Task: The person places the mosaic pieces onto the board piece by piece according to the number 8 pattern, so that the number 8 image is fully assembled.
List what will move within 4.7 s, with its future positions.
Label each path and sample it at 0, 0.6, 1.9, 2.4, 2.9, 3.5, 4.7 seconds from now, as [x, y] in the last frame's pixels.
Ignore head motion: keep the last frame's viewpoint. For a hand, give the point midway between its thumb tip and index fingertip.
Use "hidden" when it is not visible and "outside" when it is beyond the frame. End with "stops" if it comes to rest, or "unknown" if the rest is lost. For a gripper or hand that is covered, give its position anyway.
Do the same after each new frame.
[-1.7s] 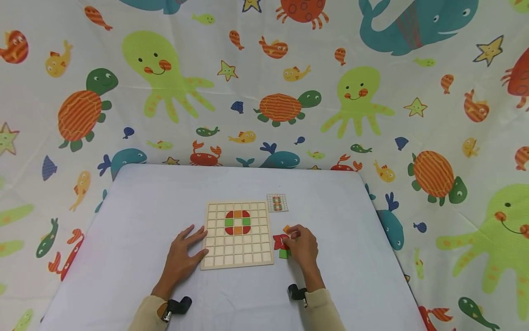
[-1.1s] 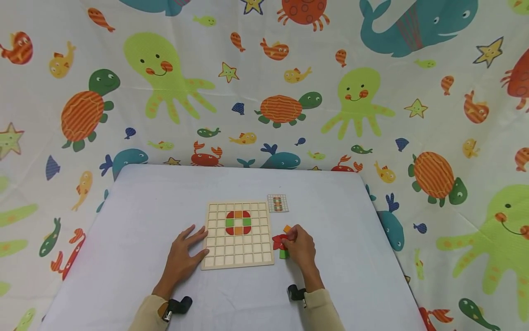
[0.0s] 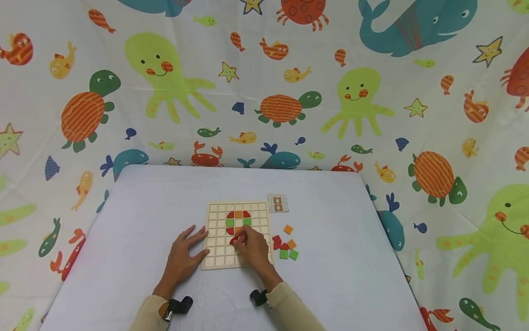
orange square mosaic piece: [288, 229] [288, 229] [284, 230] [266, 230] [248, 236] [239, 237] [239, 239]
right hand: [230, 240] [227, 240] [280, 230] [263, 230] [244, 235] [234, 236] [271, 238]

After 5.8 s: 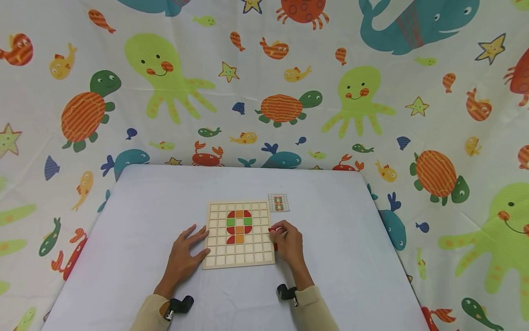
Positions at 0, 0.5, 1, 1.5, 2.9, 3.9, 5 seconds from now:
red quarter-circle mosaic piece: [272, 230] [269, 229] [269, 228] [267, 230] [250, 238] stops
right hand: [266, 232] [264, 230] [263, 231] [262, 230] [245, 237] [264, 235] [292, 254]

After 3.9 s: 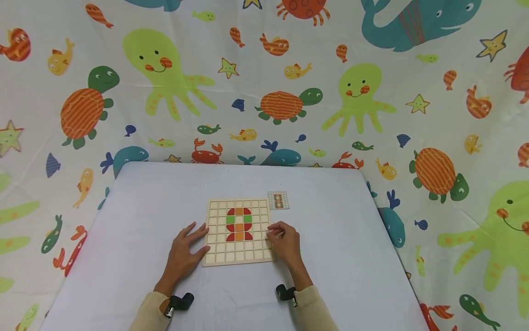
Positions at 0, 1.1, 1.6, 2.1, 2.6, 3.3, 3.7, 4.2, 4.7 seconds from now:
green square mosaic piece: hidden [294, 251] [286, 245] [252, 244] [232, 245] stops
right hand: [263, 232] [292, 251] [283, 247] [248, 245] [229, 246] [229, 249] [252, 246] [274, 244] [279, 244]

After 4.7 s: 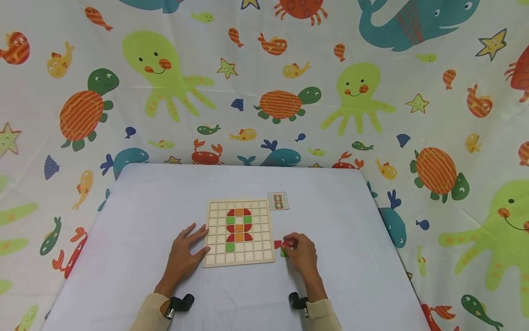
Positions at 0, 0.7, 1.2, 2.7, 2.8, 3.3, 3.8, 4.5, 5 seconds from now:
green square mosaic piece: [283, 253] [286, 252] [281, 248] [248, 246] stops
red quarter-circle mosaic piece: [278, 244] [278, 244] [278, 244] [278, 244] [278, 244] [278, 244] [277, 241] [267, 240] [243, 252]
right hand: [279, 245] [281, 256] [276, 251] [245, 246] [247, 245] [272, 239] [272, 244] [262, 241] [238, 253]

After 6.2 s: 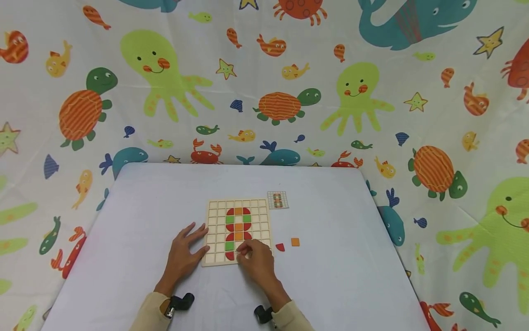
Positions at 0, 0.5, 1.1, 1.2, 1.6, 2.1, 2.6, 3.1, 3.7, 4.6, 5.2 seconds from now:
orange square mosaic piece: [295, 242] [294, 242] [293, 241] [291, 241] [268, 244] [240, 256] stops
red quarter-circle mosaic piece: [280, 247] [280, 247] [280, 247] [280, 247] [280, 247] [280, 247] [280, 247] [280, 246] [280, 245] [254, 248] hidden
right hand: [234, 255] [279, 242] [291, 243] [288, 243] [265, 245] [237, 255] [235, 254] [261, 245] [275, 247] [246, 249] unknown

